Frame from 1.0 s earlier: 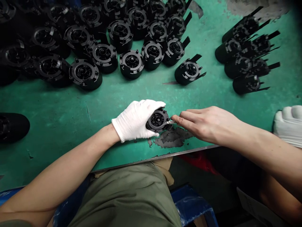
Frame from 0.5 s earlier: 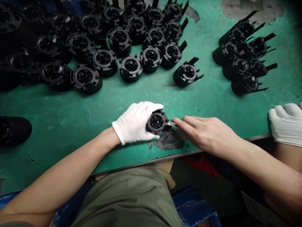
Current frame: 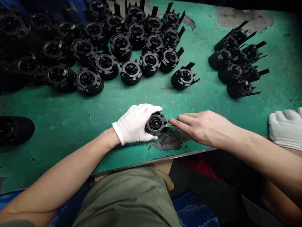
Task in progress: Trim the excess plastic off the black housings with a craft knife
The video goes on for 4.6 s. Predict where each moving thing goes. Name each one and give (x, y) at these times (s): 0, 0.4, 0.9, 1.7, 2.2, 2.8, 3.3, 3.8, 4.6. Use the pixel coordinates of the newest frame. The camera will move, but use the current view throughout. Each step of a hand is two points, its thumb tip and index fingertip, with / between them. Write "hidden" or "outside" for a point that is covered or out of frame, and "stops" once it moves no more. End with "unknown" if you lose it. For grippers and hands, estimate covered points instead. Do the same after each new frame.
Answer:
black plastic housing: (156, 124) (156, 123) (156, 124) (152, 121) (152, 122) (152, 123) (152, 122) (154, 115) (154, 117)
metal craft knife: (170, 125) (169, 140) (168, 138) (168, 126) (166, 127) (166, 126) (165, 127) (172, 121) (166, 120)
left hand: (156, 136)/(160, 110) (159, 136)/(157, 110) (160, 135)/(156, 110) (155, 141)/(151, 111) (154, 132)/(154, 114) (154, 131)/(154, 112) (155, 134)/(153, 115) (158, 134)/(147, 119) (155, 130)/(157, 102)
right hand: (182, 125)/(172, 121) (175, 143)/(168, 140) (168, 145)/(165, 138) (171, 133)/(167, 125) (178, 136)/(168, 127) (181, 135)/(170, 125) (179, 132)/(168, 126) (176, 128)/(170, 118) (179, 121)/(170, 120)

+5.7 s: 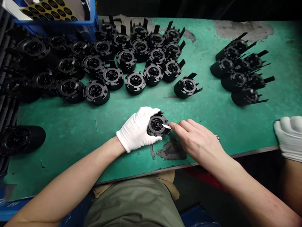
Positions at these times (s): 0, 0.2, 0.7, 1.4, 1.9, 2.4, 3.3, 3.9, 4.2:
black plastic housing: (158, 125) (158, 124) (158, 125) (158, 124) (158, 125) (158, 125) (158, 135) stops
metal craft knife: (170, 127) (169, 126) (171, 125) (178, 125) (170, 125) (169, 124) (176, 142) (170, 141) (170, 138)
left hand: (159, 137)/(161, 111) (160, 138)/(160, 111) (160, 138)/(159, 111) (160, 138)/(160, 110) (160, 138)/(159, 111) (160, 138)/(160, 111) (162, 161)/(155, 123) (159, 144)/(160, 131) (158, 144)/(161, 128)
right hand: (182, 130)/(171, 126) (183, 128)/(172, 125) (182, 129)/(173, 122) (180, 130)/(173, 122) (171, 128)/(171, 126) (171, 126)/(175, 129) (178, 149)/(173, 137) (183, 148)/(171, 136) (186, 146)/(172, 136)

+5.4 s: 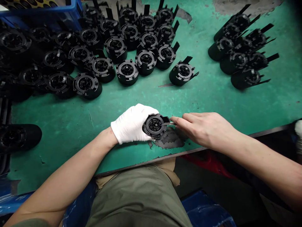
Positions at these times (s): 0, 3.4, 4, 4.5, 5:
right hand: (181, 124)/(174, 120) (179, 125)/(174, 121) (193, 127)/(176, 121) (195, 132)/(177, 124) (194, 133)/(178, 127)

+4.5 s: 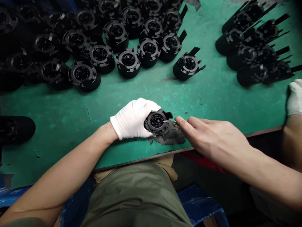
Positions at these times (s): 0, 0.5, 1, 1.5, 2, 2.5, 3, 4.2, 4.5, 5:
black plastic housing: (156, 121) (156, 121) (160, 119) (162, 123) (162, 123) (162, 123) (162, 123) (161, 128) stops
metal craft knife: (174, 122) (173, 123) (181, 121) (176, 131) (175, 130) (175, 129) stops
left hand: (154, 129)/(159, 114) (154, 129)/(158, 113) (159, 135)/(155, 113) (165, 140)/(167, 111) (164, 136)/(168, 110) (164, 136)/(166, 115) (164, 135)/(166, 116) (159, 137)/(169, 118) stops
right hand: (198, 129)/(179, 121) (196, 130)/(180, 123) (189, 128)/(182, 121) (181, 136)/(177, 126) (181, 134)/(177, 125) (181, 133)/(178, 128) (181, 130)/(178, 125) (181, 134)/(175, 126) (180, 132)/(176, 124) (186, 132)/(178, 128)

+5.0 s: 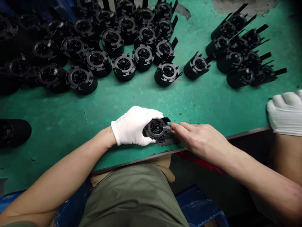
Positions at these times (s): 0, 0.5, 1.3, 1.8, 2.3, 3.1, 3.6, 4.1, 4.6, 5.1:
black plastic housing: (156, 128) (157, 128) (157, 128) (156, 129) (156, 127) (157, 128) (156, 128) (156, 129) (152, 123) (154, 123)
metal craft knife: (170, 128) (171, 126) (170, 129) (175, 138) (191, 135) (170, 133) (169, 134) (169, 134) (173, 140) (163, 132)
left hand: (154, 137)/(163, 119) (154, 137)/(164, 119) (154, 137)/(163, 122) (157, 139)/(162, 120) (157, 145)/(155, 120) (161, 137)/(160, 117) (163, 138)/(159, 120) (158, 135)/(164, 113) (159, 138)/(155, 111) (162, 138)/(152, 112)
right hand: (181, 132)/(173, 128) (176, 130)/(172, 127) (177, 129)/(173, 131) (178, 138)/(170, 132) (180, 137)/(174, 128) (177, 139)/(173, 130) (172, 140)/(170, 131) (172, 139)/(168, 131) (174, 146)/(168, 132) (165, 139)/(162, 127)

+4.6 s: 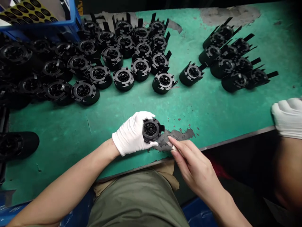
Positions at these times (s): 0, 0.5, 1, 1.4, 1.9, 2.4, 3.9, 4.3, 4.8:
black plastic housing: (151, 130) (153, 130) (153, 131) (153, 131) (154, 131) (154, 130) (157, 133) stops
metal craft knife: (172, 146) (162, 139) (162, 137) (162, 137) (164, 137) (183, 132) (170, 135) (171, 134) (172, 136)
left hand: (159, 144)/(154, 119) (162, 144)/(151, 120) (166, 144)/(152, 129) (165, 140)/(152, 131) (163, 138)/(153, 121) (157, 140)/(158, 114) (160, 147)/(165, 116) (159, 146)/(166, 117) (158, 146)/(166, 118)
right hand: (174, 152)/(167, 138) (165, 146)/(162, 133) (165, 146)/(164, 133) (165, 143)/(163, 136) (169, 144)/(167, 135) (186, 139)/(179, 129) (189, 137)/(171, 132) (184, 134)/(171, 130) (179, 139)/(176, 133)

